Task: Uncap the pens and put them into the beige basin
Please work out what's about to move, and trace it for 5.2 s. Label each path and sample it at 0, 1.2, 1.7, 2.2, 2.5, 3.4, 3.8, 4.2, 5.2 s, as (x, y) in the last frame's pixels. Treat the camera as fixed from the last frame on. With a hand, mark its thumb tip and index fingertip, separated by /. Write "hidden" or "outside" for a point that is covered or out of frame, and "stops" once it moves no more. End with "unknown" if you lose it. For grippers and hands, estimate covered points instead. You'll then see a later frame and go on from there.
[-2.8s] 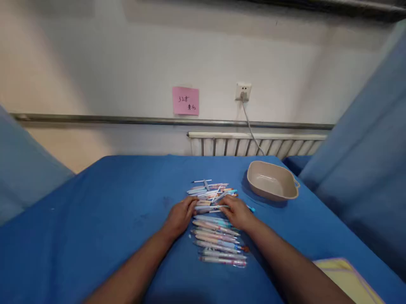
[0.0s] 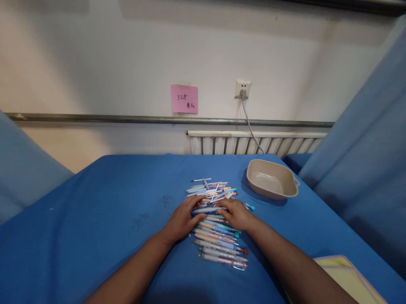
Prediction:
white pen with turquoise cap: (216, 221) (216, 221) (216, 221) (216, 221) (213, 221) (213, 225) (210, 218) (208, 214) hidden
left hand: (205, 214)/(206, 199) (199, 209)/(203, 206) (198, 210)/(204, 204) (199, 207)/(203, 201) (204, 222)/(208, 220) (205, 224)/(208, 222) (204, 219)/(207, 208) (195, 210)/(197, 218) (193, 211)/(196, 206)
right hand: (218, 212)/(214, 212) (220, 210)/(217, 206) (228, 207)/(226, 207) (232, 210)/(231, 210) (224, 218)/(223, 218) (219, 221)/(215, 218) (218, 218)/(214, 216) (224, 209)/(221, 209) (226, 214)/(226, 211)

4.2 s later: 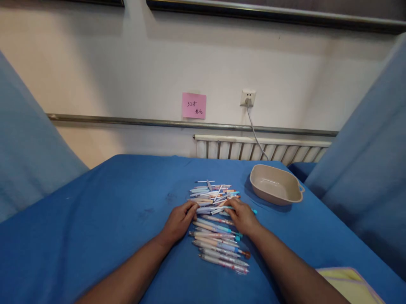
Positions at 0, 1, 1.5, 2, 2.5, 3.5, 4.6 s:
left hand: (198, 206)/(199, 215) (196, 208)/(198, 204) (200, 218)/(204, 216) (206, 222)/(210, 219) (206, 220)/(211, 217) (206, 220)/(210, 207) (205, 218)/(207, 209)
right hand: (226, 209)/(223, 208) (228, 214)/(228, 212) (224, 220)/(220, 216) (219, 221)/(216, 221) (218, 220)/(216, 221) (218, 220)/(216, 220) (220, 215)/(220, 214)

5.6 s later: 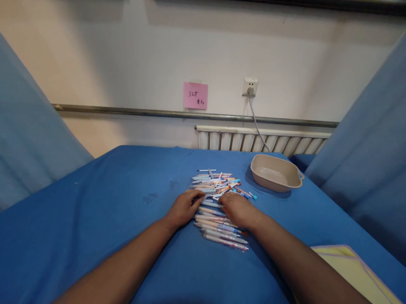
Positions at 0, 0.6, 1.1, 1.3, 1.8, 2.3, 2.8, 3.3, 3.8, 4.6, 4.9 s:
white pen with blue cap: hidden hidden hidden (212, 210) (212, 210) (212, 210) (212, 210) (213, 205) (213, 202) (212, 202) hidden
left hand: (203, 199)/(206, 197) (207, 203)/(209, 190) (203, 200)/(208, 195) (197, 192)/(201, 190) (209, 204)/(210, 196) (209, 202)/(210, 199) (203, 199)/(205, 198) (207, 205)/(209, 202) (209, 203)/(212, 195) (202, 198)/(206, 194) (208, 206)/(210, 201)
right hand: (223, 209)/(219, 205) (220, 205)/(217, 203) (220, 204)/(218, 204) (225, 200)/(222, 199) (221, 206)/(219, 205) (222, 203)/(219, 201) (227, 200)/(225, 194) (223, 208)/(218, 205) (220, 206)/(218, 205) (223, 203)/(222, 201) (224, 203)/(222, 201)

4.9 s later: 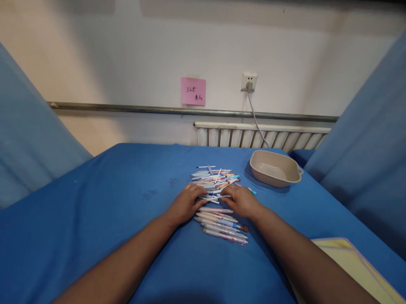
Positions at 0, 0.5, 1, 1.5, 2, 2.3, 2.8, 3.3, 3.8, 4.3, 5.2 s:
white pen: (216, 210) (216, 210) (216, 210) (216, 210) (214, 202) (212, 201) (214, 201) (210, 199) hidden hidden hidden
pink patterned pen: hidden hidden (217, 214) (217, 214) (217, 214) (217, 214) (217, 214) (217, 214) (217, 214) (217, 214) (211, 206)
left hand: (208, 202)/(209, 196) (209, 199)/(210, 198) (205, 198)/(206, 197) (205, 201)/(207, 201) (208, 204)/(209, 203) (206, 199)/(209, 198) (206, 198)/(209, 190) (201, 196)/(204, 193) (206, 202)/(208, 199) (206, 203)/(208, 201) (206, 207)/(207, 209)
right hand: (223, 198)/(221, 197) (219, 200)/(218, 193) (237, 185)/(235, 188) (222, 210)/(219, 209) (221, 204)/(219, 204) (221, 204)/(219, 203) (220, 203)/(219, 203) (228, 197)/(227, 196) (222, 205)/(225, 206) (229, 191)/(227, 196) (218, 208)/(215, 209)

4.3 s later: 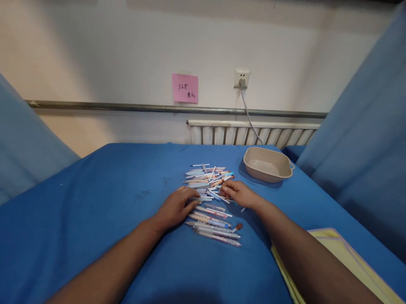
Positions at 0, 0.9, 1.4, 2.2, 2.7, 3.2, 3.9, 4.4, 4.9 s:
pink patterned pen: (211, 211) (205, 205) (207, 204) (205, 200) hidden hidden hidden hidden hidden
left hand: (200, 203)/(202, 200) (200, 206)/(202, 208) (200, 203)/(204, 198) (192, 196)/(197, 194) (197, 205)/(198, 202) (202, 210)/(204, 202) (200, 201)/(203, 195) (205, 213)/(207, 206) (207, 214)/(209, 199)
right hand: (223, 189)/(221, 195) (212, 207)/(209, 207) (212, 207)/(210, 207) (220, 201)/(219, 201) (229, 195)/(227, 196) (222, 203)/(219, 204) (218, 213)/(217, 210) (221, 214)/(216, 214) (218, 210)/(218, 213)

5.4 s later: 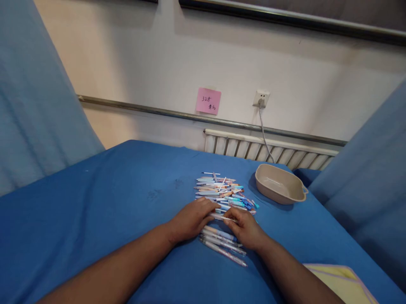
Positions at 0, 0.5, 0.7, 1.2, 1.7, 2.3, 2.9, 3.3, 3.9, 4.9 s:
peach pen with blue cap: (220, 233) (220, 233) (220, 233) (220, 233) (220, 233) (216, 222) (219, 219) (219, 220) (220, 217) (216, 219)
left hand: (215, 218)/(221, 210) (208, 206)/(210, 202) (210, 211)/(214, 206) (203, 207)/(207, 200) (207, 212)/(211, 207) (214, 226)/(216, 221) (214, 219)/(219, 215) (214, 219)/(220, 210) (214, 220)/(215, 216) (205, 210)/(206, 206)
right hand: (226, 221)/(226, 223) (237, 219)/(234, 218) (231, 219)/(230, 212) (235, 218)/(234, 218) (222, 233)/(221, 227) (225, 226)/(223, 226) (225, 224)/(222, 224) (225, 224)/(223, 224) (229, 220)/(227, 219) (229, 225)/(227, 221)

